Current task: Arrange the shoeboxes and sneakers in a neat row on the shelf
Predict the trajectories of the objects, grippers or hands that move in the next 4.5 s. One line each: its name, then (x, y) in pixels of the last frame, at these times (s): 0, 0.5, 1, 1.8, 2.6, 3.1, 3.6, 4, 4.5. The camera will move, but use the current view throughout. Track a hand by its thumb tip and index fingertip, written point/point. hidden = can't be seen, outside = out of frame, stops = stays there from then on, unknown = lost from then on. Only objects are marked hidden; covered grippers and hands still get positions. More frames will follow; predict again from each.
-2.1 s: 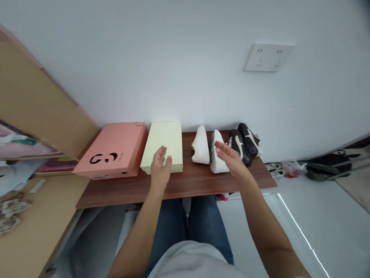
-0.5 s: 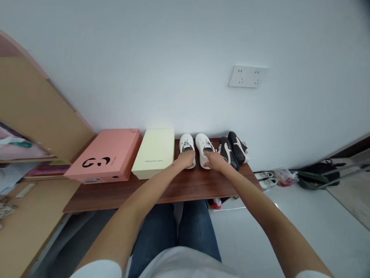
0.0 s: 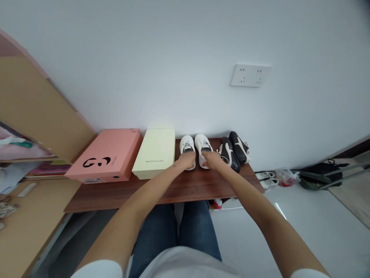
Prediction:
black sneaker with white stripe: (229, 154) (229, 154) (229, 156) (221, 149) (223, 147) (224, 146) (224, 150) stops
left hand: (192, 168)/(194, 159) (190, 168)/(192, 160) (216, 164)/(216, 157) (233, 167)/(230, 160) (231, 165)/(232, 157) (235, 159)/(234, 152) (197, 187)/(200, 178) (156, 225)/(161, 218) (142, 165)/(135, 165)
right hand: (203, 165)/(203, 158) (200, 166)/(200, 160) (225, 150)/(224, 147) (242, 161)/(243, 154) (240, 163)/(239, 156) (238, 157)/(238, 151) (215, 177)/(212, 174) (184, 214)/(181, 211) (168, 163)/(167, 162)

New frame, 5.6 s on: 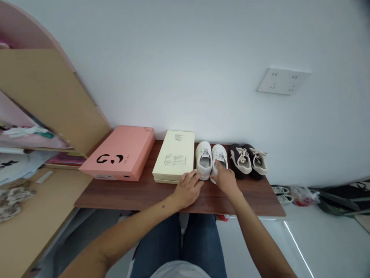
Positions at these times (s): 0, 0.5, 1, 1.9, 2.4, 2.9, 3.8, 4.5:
pink shoebox: (120, 153) (120, 153) (120, 153) (120, 153) (120, 153) (111, 147) (120, 156) (121, 153)
white sneaker: (219, 161) (228, 157) (225, 161) stops
black sneaker with white stripe: (240, 160) (240, 160) (240, 160) (248, 163) (243, 165) stops
left hand: (200, 187)/(205, 181) (202, 168)/(205, 174) (229, 186)/(227, 172) (256, 198)/(248, 177) (94, 191)/(89, 191) (91, 157)/(74, 155) (100, 169)/(97, 165) (87, 173)/(91, 169)
right hand: (211, 175)/(214, 164) (239, 166)/(236, 164) (256, 171)/(258, 167) unknown

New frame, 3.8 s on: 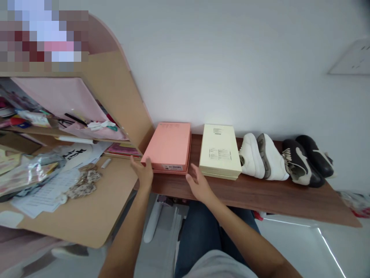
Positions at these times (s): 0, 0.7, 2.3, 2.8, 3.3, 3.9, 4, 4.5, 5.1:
left hand: (152, 158)/(148, 155) (143, 162)/(144, 159) (149, 147)/(153, 149) (150, 148)/(154, 149) (148, 148)/(153, 149) (141, 152)/(146, 151) (140, 152)/(144, 150) (137, 144)/(150, 142) (141, 146)/(156, 144)
right hand: (185, 174)/(188, 164) (181, 170)/(187, 160) (177, 151)/(184, 145) (178, 149)/(184, 150) (181, 150)/(181, 151) (182, 154)/(188, 150) (180, 154)/(186, 148) (160, 146)/(173, 137) (172, 150)/(182, 138)

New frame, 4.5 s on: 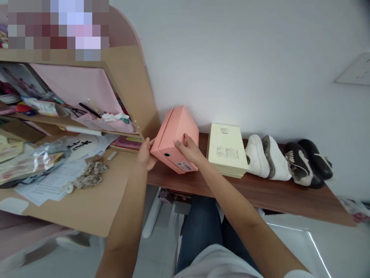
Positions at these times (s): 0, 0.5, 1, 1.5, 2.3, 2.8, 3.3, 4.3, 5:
pink shoebox: (176, 141) (177, 141) (185, 141) (181, 141) (173, 145) (175, 142) stops
pale yellow shoebox: (227, 150) (227, 150) (227, 150) (227, 150) (227, 150) (227, 150) (227, 150) (226, 149) (220, 140)
left hand: (150, 138)/(161, 137) (155, 140)/(167, 139) (169, 157)/(170, 158) unknown
right hand: (174, 140)/(184, 133) (184, 146)/(192, 135) (199, 146)/(200, 134) (199, 149)/(199, 141) (185, 160)/(183, 155) (187, 156)/(184, 153) (197, 159)/(200, 149) (233, 156)/(235, 153) (230, 157)/(232, 149)

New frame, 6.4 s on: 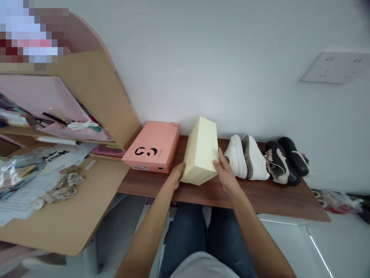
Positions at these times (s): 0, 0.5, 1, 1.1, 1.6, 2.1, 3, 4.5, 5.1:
white sneaker: (236, 157) (236, 157) (236, 157) (236, 157) (236, 157) (236, 157) hidden (227, 150) (226, 153)
white sneaker: (255, 159) (255, 159) (255, 159) (255, 159) (255, 159) (255, 159) (256, 158) (245, 153) (246, 154)
right hand: (215, 160)/(219, 149) (224, 160)/(220, 154) (215, 163)/(211, 159) (215, 163)/(211, 159) (213, 164)/(209, 160) (217, 167)/(220, 158) (258, 175)/(261, 168) (248, 170)/(246, 164) (255, 163)/(254, 157)

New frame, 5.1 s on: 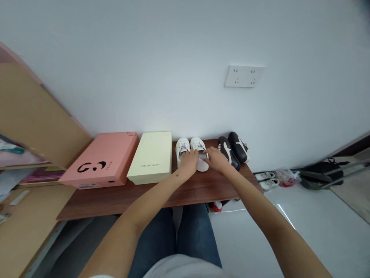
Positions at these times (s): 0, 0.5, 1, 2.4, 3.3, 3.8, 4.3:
pink shoebox: (101, 159) (101, 159) (101, 159) (101, 159) (101, 159) (98, 162) (91, 160)
black sneaker with white stripe: (228, 153) (227, 154) (222, 152) (218, 149) (216, 151) stops
black sneaker with white stripe: (238, 148) (239, 147) (240, 149) (232, 147) (228, 151) stops
left hand: (195, 162)/(196, 156) (233, 170)/(228, 165) (231, 171)/(229, 166) (227, 164)/(227, 158) (115, 237)/(117, 227) unknown
right hand: (204, 159)/(204, 155) (243, 155)/(248, 156) (237, 160)/(240, 153) (233, 161)/(234, 157) (150, 268)/(150, 249) (102, 173)/(128, 166) (108, 182)/(113, 180)

